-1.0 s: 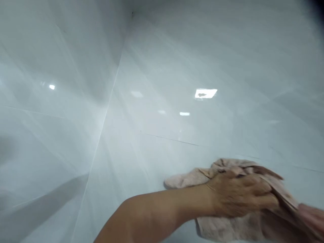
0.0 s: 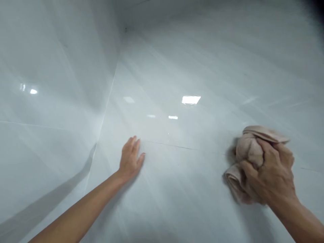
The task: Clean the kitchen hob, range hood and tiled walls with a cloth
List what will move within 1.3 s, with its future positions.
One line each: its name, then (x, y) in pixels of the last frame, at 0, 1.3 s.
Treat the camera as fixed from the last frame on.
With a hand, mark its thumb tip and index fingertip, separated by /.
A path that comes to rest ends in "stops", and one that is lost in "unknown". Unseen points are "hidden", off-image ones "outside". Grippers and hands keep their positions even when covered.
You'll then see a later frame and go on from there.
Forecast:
beige cleaning cloth: (252, 162) (186, 145)
left hand: (143, 154)/(140, 142) (117, 169)/(112, 157)
right hand: (239, 160)/(249, 139) (180, 133)/(172, 126)

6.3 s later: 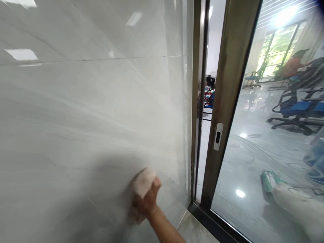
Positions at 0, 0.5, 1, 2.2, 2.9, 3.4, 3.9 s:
beige cleaning cloth: (142, 192) (151, 192) (158, 192) outside hidden outside hidden

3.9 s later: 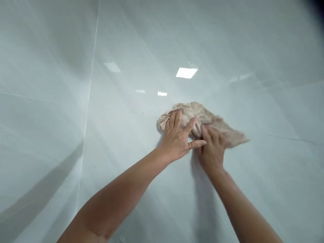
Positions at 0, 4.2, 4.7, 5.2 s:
beige cleaning cloth: (198, 124) (132, 188) (137, 176) hidden
left hand: (206, 141)/(196, 117) (150, 192)/(144, 179) (149, 176)/(148, 170) unknown

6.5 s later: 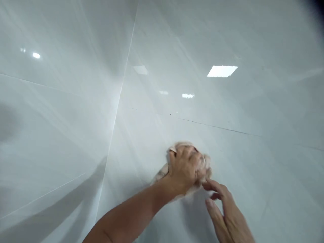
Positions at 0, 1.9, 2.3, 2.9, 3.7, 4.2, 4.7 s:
beige cleaning cloth: (186, 167) (268, 179) (272, 195) (238, 185) (244, 196) (243, 184) (244, 186)
left hand: (210, 176)/(202, 162) (202, 192)/(219, 181) (161, 208)/(166, 198) (168, 175)/(169, 161) stops
right hand: (207, 197)/(205, 179) (210, 160)/(221, 141) (227, 161)/(227, 146) (230, 166)/(219, 153) (239, 176)/(223, 162) (240, 169)/(224, 159) (240, 168)/(221, 157)

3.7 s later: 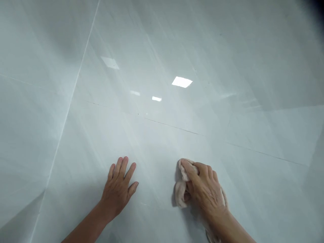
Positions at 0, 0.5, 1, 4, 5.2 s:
beige cleaning cloth: (195, 189) (195, 179) (195, 180) (149, 179) (169, 194)
left hand: (134, 179)/(135, 164) (133, 180)/(135, 165) (133, 180)/(134, 165) (124, 222)/(121, 201) unknown
right hand: (192, 172)/(181, 161) (193, 165)/(182, 157) (193, 164)/(180, 156) (157, 162)/(163, 167) (160, 187)/(155, 174)

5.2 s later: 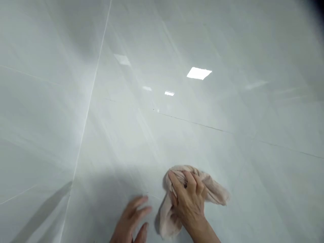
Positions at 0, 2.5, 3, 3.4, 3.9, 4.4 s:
beige cleaning cloth: (186, 191) (314, 79) (117, 141) (279, 93) (299, 106) (206, 134)
right hand: (176, 183)/(170, 170) (301, 65)/(323, 60) (113, 158)/(100, 147) (256, 88)/(282, 71) (276, 97)/(282, 83) (195, 118)/(188, 108)

